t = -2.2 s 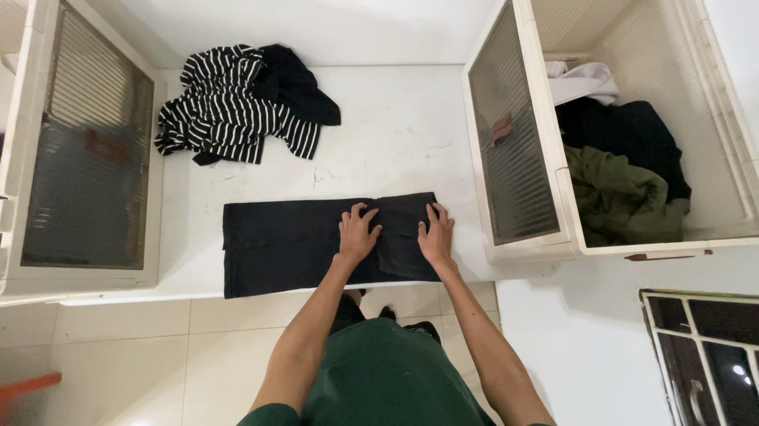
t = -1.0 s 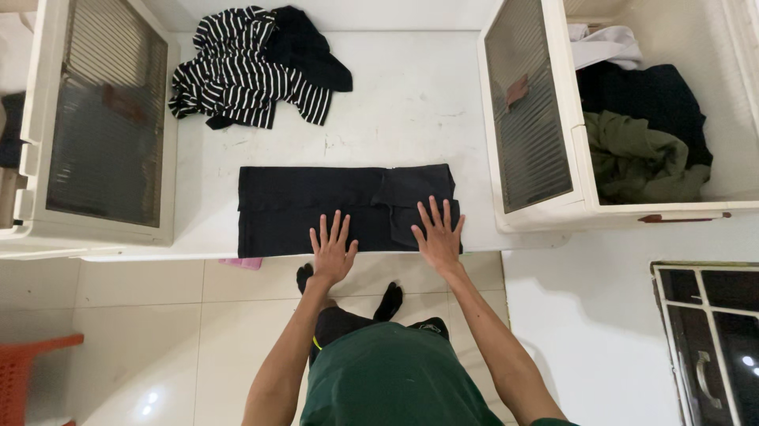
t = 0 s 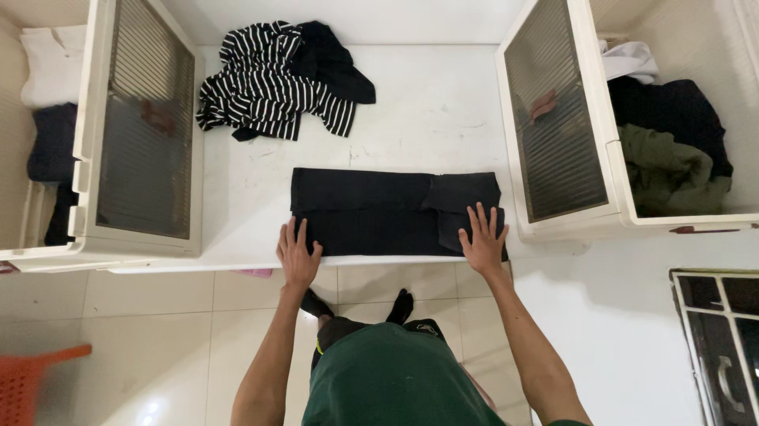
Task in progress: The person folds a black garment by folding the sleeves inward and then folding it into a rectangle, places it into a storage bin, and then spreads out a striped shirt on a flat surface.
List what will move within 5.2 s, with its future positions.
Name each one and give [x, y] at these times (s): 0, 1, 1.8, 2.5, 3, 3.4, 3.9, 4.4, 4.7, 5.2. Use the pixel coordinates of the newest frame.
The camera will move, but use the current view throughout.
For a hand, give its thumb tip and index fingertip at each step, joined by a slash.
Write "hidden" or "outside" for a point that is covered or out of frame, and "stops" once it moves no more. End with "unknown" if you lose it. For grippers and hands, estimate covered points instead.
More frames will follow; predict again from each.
black T-shirt with white lettering: [398, 213] [398, 213] [391, 216] [370, 211] [387, 206] [397, 212] stops
left hand: [317, 244]/[305, 221] [312, 226]/[279, 201] [302, 226]/[302, 208] [306, 210]/[297, 180] [416, 217]/[415, 188] [423, 216]/[425, 200] [365, 230]/[362, 207] [371, 227]/[366, 196] [372, 225]/[368, 194] [352, 219]/[352, 181]
right hand: [460, 230]/[470, 208] [461, 231]/[471, 208] [455, 236]/[456, 212] [412, 233]/[416, 207] [437, 208]/[429, 202] [436, 206]/[441, 194] [439, 218]/[443, 188] [395, 218]/[395, 198] [392, 230]/[398, 204] [403, 216]/[417, 198]

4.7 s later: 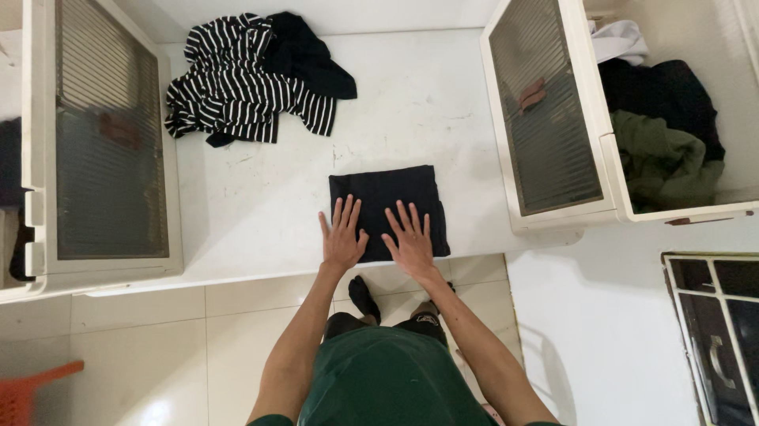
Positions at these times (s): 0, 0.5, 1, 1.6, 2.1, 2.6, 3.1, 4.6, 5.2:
left hand: [362, 232]/[356, 201] [342, 227]/[340, 188] [342, 233]/[339, 197] [366, 250]/[362, 222] [389, 274]/[388, 253] [363, 216]/[354, 199] [358, 264]/[348, 241] [341, 255]/[348, 231] [345, 216]/[339, 226]
right hand: [384, 236]/[389, 209] [394, 221]/[407, 201] [414, 205]/[424, 178] [408, 231]/[409, 207] [398, 221]/[386, 200] [415, 221]/[420, 205] [438, 224]/[442, 219] [444, 248]/[427, 230] [432, 217]/[435, 216]

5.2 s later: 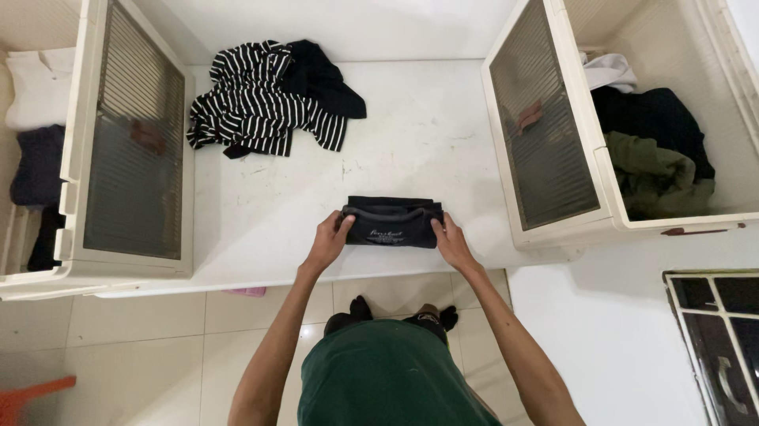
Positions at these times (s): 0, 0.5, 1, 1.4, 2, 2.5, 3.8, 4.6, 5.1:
black T-shirt with white lettering: [393, 224] [393, 215] [390, 219] [389, 217] [389, 217] [389, 217] [392, 233] [337, 223] [202, 193]
left hand: [352, 217]/[345, 227] [353, 219]/[351, 215] [351, 227]/[341, 214] [393, 224]/[388, 200] [390, 223]/[385, 197] [390, 226]/[386, 202] [361, 257]/[348, 250] [299, 227]/[297, 210] [135, 179]/[145, 175]
right hand: [435, 221]/[437, 221] [431, 214]/[440, 194] [436, 215]/[444, 200] [398, 221]/[409, 199] [400, 213]/[405, 192] [400, 219]/[407, 198] [435, 237]/[439, 237] [381, 221]/[384, 232] [279, 179]/[265, 173]

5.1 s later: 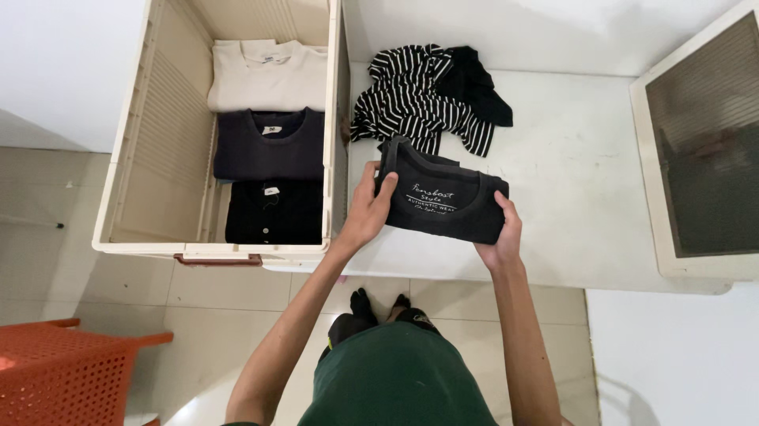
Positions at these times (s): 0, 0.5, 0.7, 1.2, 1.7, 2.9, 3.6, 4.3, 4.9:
black T-shirt with white lettering: [441, 195] [328, 154] [251, 113] [217, 165] [254, 207] [243, 198] stops
black-and-white striped shirt: [413, 104] [413, 104] [413, 104] [413, 104] [413, 104] [413, 104] [413, 104] [403, 101] [455, 126]
left hand: [394, 174]/[389, 169] [272, 128]/[269, 113] [189, 72]/[194, 70] [205, 142]/[212, 134] [231, 195]/[229, 197] [249, 87]/[255, 87] [400, 222]/[381, 191] [402, 232]/[380, 197] [391, 233]/[377, 199]
right hand: [500, 193]/[480, 185] [408, 151]/[393, 145] [341, 107]/[334, 103] [262, 156]/[269, 130] [321, 197]/[332, 198] [287, 94]/[273, 89] [437, 190]/[432, 182] [409, 118]/[409, 118] [578, 177]/[562, 168]

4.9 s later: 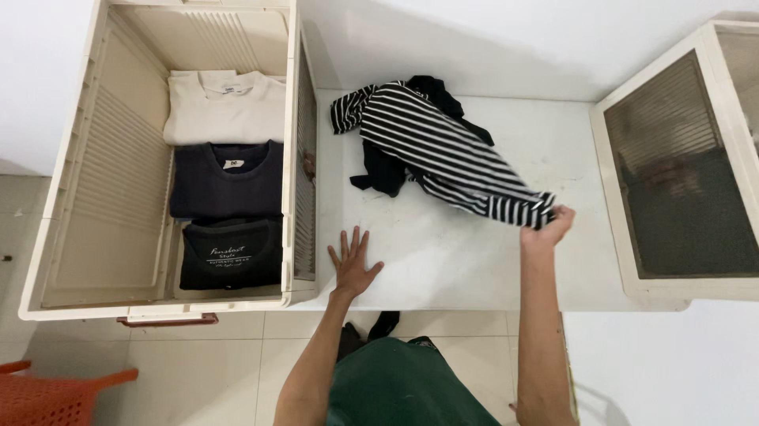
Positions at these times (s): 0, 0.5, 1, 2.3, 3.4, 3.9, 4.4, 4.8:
black-and-white striped shirt: [436, 151] [458, 164] [453, 184] [535, 203] [540, 192] [541, 185] stops
crumpled plain black garment: [421, 112] [421, 112] [421, 112] [421, 112] [405, 117] [377, 107] [400, 104] [377, 108]
left hand: [383, 266]/[365, 232] [380, 266]/[364, 233] [426, 238]/[415, 207] [462, 191]/[463, 194] [426, 198]/[424, 170] [378, 168]/[366, 143] [374, 168]/[359, 147] [379, 174]/[368, 152]
right hand: [561, 200]/[544, 191] [558, 210]/[542, 196] [581, 219]/[568, 215] [643, 182]/[636, 177] [479, 149]/[484, 133] [409, 146]/[402, 130] [485, 91]/[485, 92] [418, 108]/[419, 104]

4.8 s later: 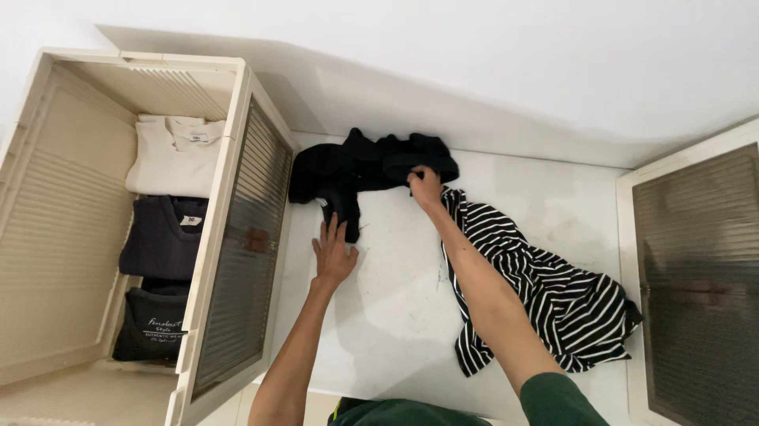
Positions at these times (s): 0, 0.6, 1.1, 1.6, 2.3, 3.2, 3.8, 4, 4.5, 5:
black-and-white striped shirt: [536, 290] [526, 296] [520, 312] [486, 319] [479, 316] [489, 324] [474, 331] [478, 338] [468, 339] [470, 341]
left hand: [352, 251]/[344, 223] [462, 333]/[452, 303] [468, 364]/[464, 351] [372, 347]/[359, 344] [416, 393]/[409, 376] [373, 357]/[372, 355] [350, 365]/[350, 363] [318, 374]/[320, 369] [364, 359]/[328, 344] [375, 366]/[356, 358]
right hand: [409, 175]/[412, 168] [498, 258]/[493, 253] [559, 346]/[558, 338] [620, 357]/[612, 342] [584, 377]/[580, 364] [616, 411]/[601, 387] outside/[573, 414] outside [568, 386]/[597, 384] [621, 386]/[597, 372]

